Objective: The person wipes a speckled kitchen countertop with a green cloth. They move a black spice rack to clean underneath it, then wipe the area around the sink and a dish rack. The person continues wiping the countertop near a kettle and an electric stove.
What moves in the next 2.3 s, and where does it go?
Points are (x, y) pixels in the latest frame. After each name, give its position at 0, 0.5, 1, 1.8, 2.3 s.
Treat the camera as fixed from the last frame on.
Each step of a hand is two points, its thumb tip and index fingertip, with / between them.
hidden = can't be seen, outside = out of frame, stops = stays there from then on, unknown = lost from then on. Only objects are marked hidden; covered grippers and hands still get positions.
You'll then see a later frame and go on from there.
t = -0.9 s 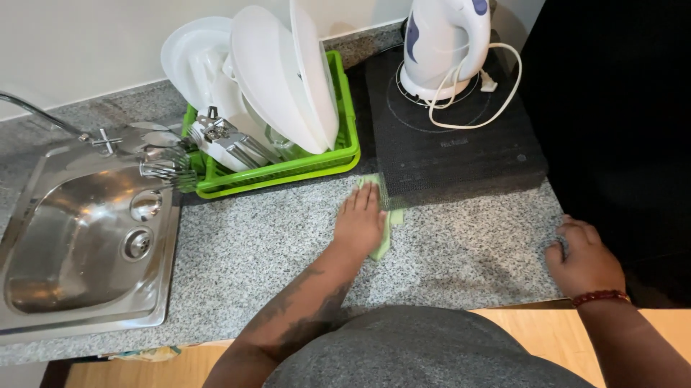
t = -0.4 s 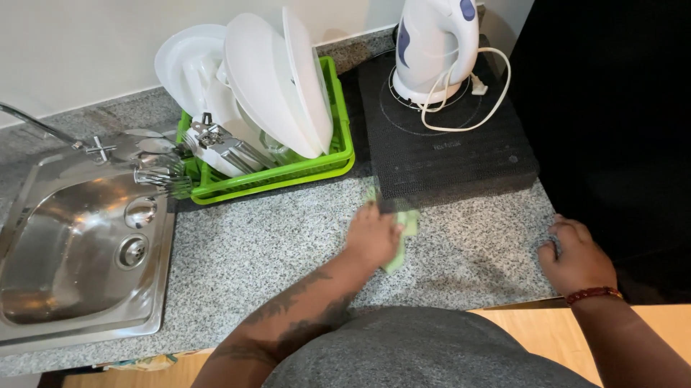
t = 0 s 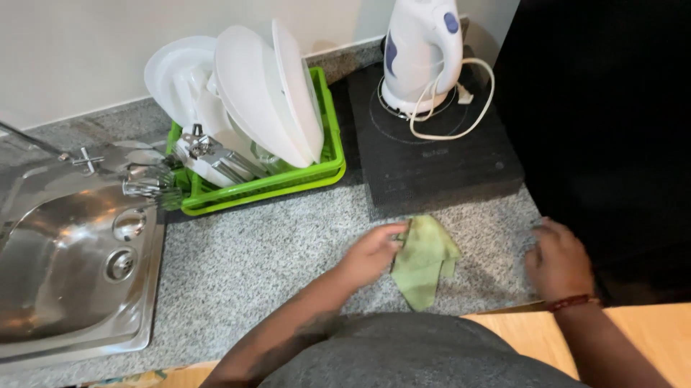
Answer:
green cloth: (422, 259) (380, 257) (450, 229) (447, 243) (519, 208)
left hand: (400, 244)/(406, 227) (330, 278)/(339, 272) (333, 277)/(343, 271) unknown
right hand: (525, 250)/(529, 229) (365, 282)/(353, 245) (449, 220)/(436, 225) (450, 265)/(435, 248) (510, 229)/(501, 207)

